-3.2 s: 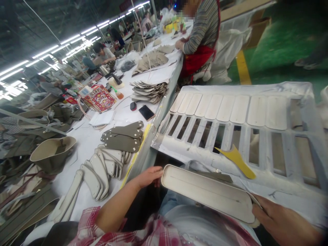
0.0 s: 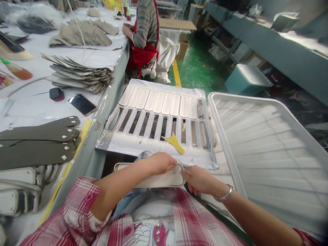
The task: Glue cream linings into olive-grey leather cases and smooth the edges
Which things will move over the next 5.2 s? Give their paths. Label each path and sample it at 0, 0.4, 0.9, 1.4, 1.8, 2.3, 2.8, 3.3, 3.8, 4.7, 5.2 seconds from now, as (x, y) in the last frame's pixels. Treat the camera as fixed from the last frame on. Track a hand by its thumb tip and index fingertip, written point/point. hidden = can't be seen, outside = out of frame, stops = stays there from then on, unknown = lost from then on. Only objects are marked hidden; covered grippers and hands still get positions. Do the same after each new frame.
olive-grey leather case with cream lining: (150, 178) (153, 179) (151, 178) (146, 174) (146, 175) (146, 174) (145, 175) (145, 173) stops
left hand: (172, 166)/(174, 164) (171, 164)/(172, 167) (172, 163)/(173, 163) (177, 193)/(175, 187) (177, 190)/(175, 189) (177, 189)/(175, 188) (175, 187)/(174, 188) (174, 188)/(173, 188) (174, 187)/(173, 187) (174, 187)/(173, 187) (174, 182)/(173, 183)
right hand: (182, 175)/(190, 188) (180, 171)/(188, 185) (182, 176)/(187, 186) (183, 176)/(192, 190) (183, 174)/(189, 186) (183, 174)/(189, 184) (179, 169)/(188, 186) (182, 174)/(185, 183) (181, 174)/(184, 181) (179, 169)/(183, 184) (173, 166)/(182, 174)

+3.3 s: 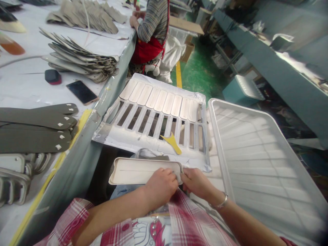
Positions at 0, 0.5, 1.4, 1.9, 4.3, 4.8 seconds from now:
olive-grey leather case with cream lining: (146, 171) (145, 171) (146, 171) (143, 170) (157, 175) (157, 184)
right hand: (182, 175)/(185, 183) (180, 174)/(183, 181) (180, 169)/(182, 184) (174, 166)/(182, 174) (179, 167)/(181, 171) (180, 173)/(181, 175)

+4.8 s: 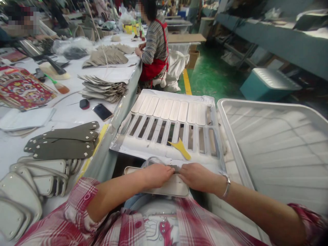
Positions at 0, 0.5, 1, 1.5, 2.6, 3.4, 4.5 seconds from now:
olive-grey leather case with cream lining: (159, 186) (157, 181) (152, 178) (149, 175) (155, 179) (150, 177) (148, 174)
left hand: (167, 178)/(175, 173) (158, 173)/(167, 171) (145, 171)/(159, 168) (126, 167)/(137, 164) unknown
right hand: (180, 175)/(183, 178) (175, 169)/(174, 168) (160, 166)/(154, 166) (144, 165)/(139, 163) (159, 167)/(155, 165) (181, 195)/(179, 195) (170, 185)/(169, 203)

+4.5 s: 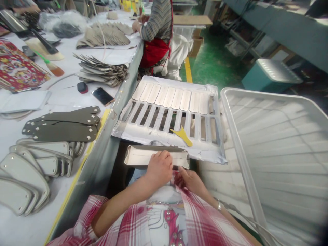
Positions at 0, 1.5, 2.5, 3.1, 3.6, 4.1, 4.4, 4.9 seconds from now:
olive-grey leather case with cream lining: (155, 156) (154, 153) (152, 150) (148, 150) (157, 154) (159, 157) stops
left hand: (172, 164)/(171, 165) (143, 158)/(142, 160) (127, 155)/(128, 157) (125, 157)/(126, 158) (128, 160)/(127, 144) (136, 157)/(132, 146) stops

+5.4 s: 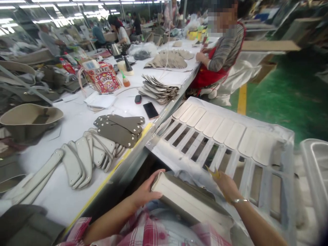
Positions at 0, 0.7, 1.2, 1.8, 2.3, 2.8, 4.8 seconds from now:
olive-grey leather case with cream lining: (187, 203) (188, 202) (185, 204) (188, 206) (189, 200) (190, 209) (188, 215)
yellow plastic scraper: (215, 175) (182, 179) (171, 169) (171, 171) (183, 180) (212, 196) (151, 205)
left hand: (161, 193)/(164, 171) (149, 167)/(164, 171) (151, 172)/(157, 177) (156, 184)/(158, 180) (164, 173)/(170, 169) (157, 176)/(162, 174) (156, 191)/(150, 183)
right hand: (217, 175)/(219, 176) (165, 169)/(174, 171) (149, 166)/(159, 167) (151, 169)/(160, 171) (165, 173)/(166, 174) (197, 192)/(195, 190) (144, 205)/(140, 212)

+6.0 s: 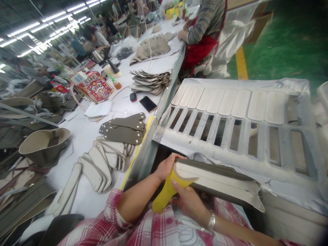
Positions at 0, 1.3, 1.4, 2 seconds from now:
olive-grey leather case with cream lining: (216, 182) (223, 183) (219, 179) (218, 173)
yellow plastic scraper: (170, 188) (198, 182) (203, 192) (182, 172)
left hand: (174, 153)/(183, 159) (175, 171)/(168, 176) (173, 171)/(168, 177) (174, 171)/(165, 175)
right hand: (173, 180)/(170, 181) (195, 173)/(189, 171) (193, 180)/(187, 174) (186, 179)/(183, 178)

